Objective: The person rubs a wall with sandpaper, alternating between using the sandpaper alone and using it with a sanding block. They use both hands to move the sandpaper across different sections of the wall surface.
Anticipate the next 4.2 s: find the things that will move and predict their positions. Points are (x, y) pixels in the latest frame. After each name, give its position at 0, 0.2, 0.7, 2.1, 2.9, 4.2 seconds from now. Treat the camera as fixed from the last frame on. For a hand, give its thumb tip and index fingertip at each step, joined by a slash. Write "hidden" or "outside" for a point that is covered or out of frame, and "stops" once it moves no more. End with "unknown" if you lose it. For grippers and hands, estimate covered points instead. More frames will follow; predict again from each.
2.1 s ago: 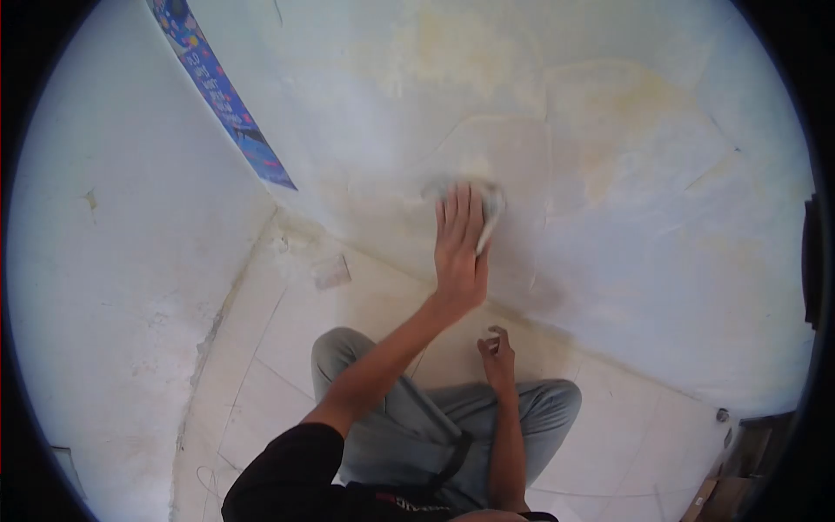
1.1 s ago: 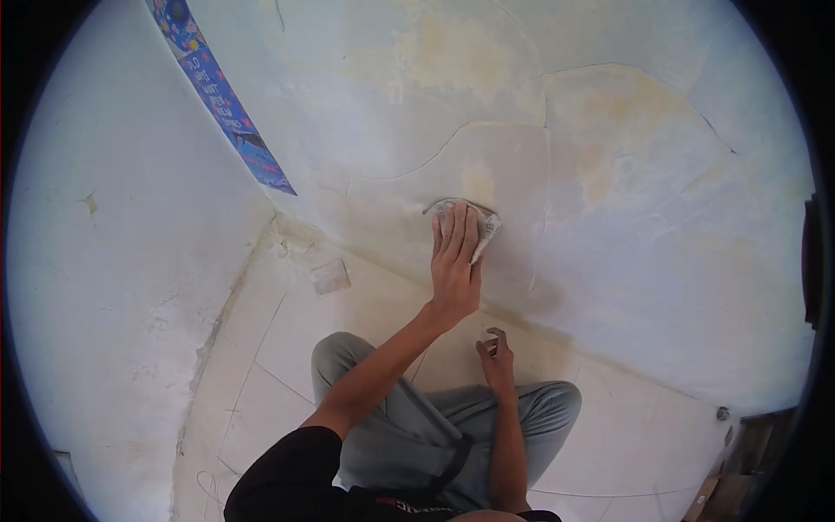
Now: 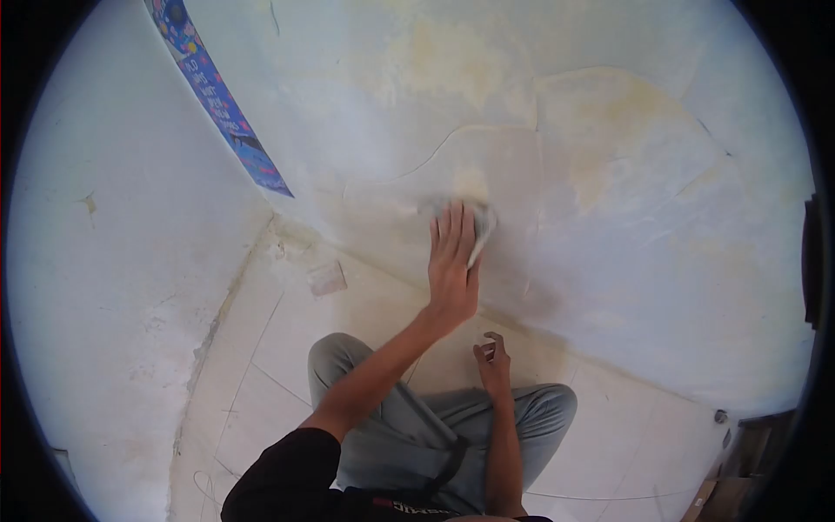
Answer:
folded sandpaper sheet: (463, 223) (450, 188) (456, 219) hidden (450, 148) (470, 190)

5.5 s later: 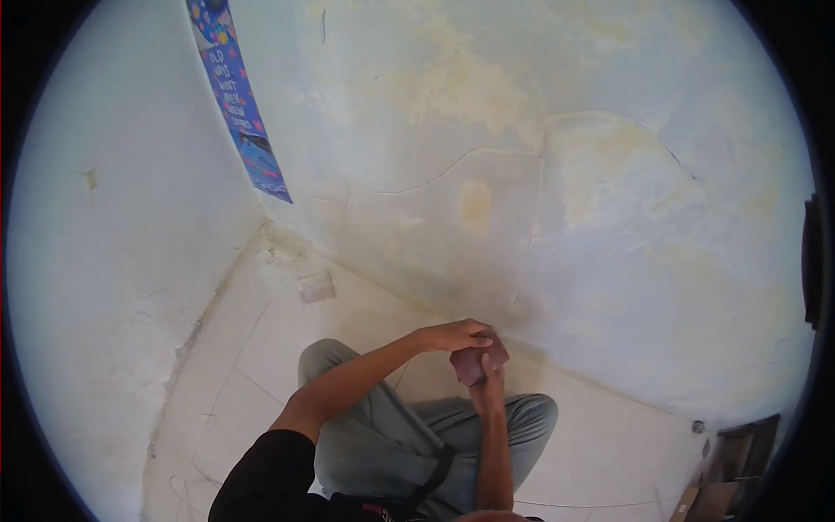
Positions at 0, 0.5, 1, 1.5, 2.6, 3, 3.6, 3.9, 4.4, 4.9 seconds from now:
folded sandpaper sheet: (479, 356) (517, 294) (504, 218) (493, 253) (495, 245) (493, 239) (491, 238) (486, 232) (487, 250) (486, 227)
left hand: (492, 339)/(492, 340) (465, 293)/(466, 295) (468, 311)/(470, 303) (468, 315)/(470, 306) stops
right hand: (495, 350)/(483, 338) (493, 279)/(506, 275) (487, 236)/(489, 232) (479, 238)/(483, 238) (484, 230)/(486, 225) (485, 217)/(486, 219) (485, 217)/(486, 218) (486, 214)/(485, 213) (484, 222)/(489, 221) (485, 205)/(484, 210)

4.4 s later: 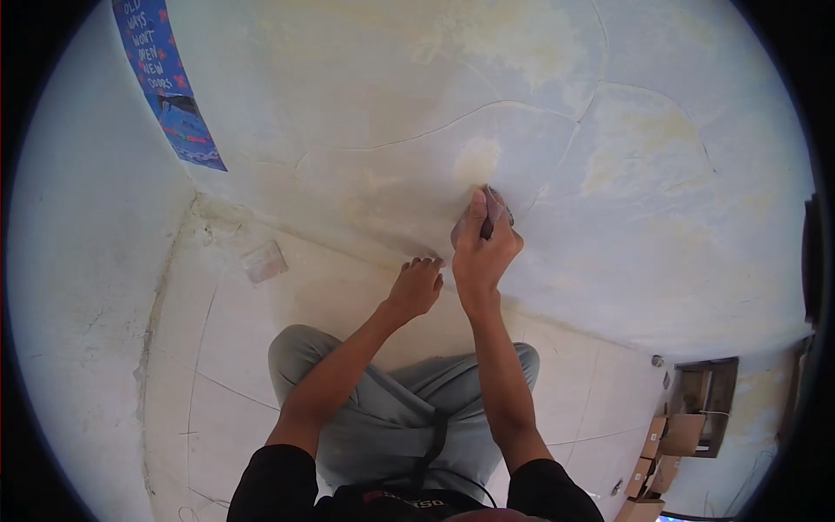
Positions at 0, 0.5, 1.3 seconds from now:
folded sandpaper sheet: (485, 215) (492, 192) (496, 202)
left hand: (436, 276)/(438, 263) (438, 278)/(439, 266) (438, 284)/(432, 284)
right hand: (483, 183)/(483, 181) (494, 167)/(487, 171) (489, 179)/(486, 178)

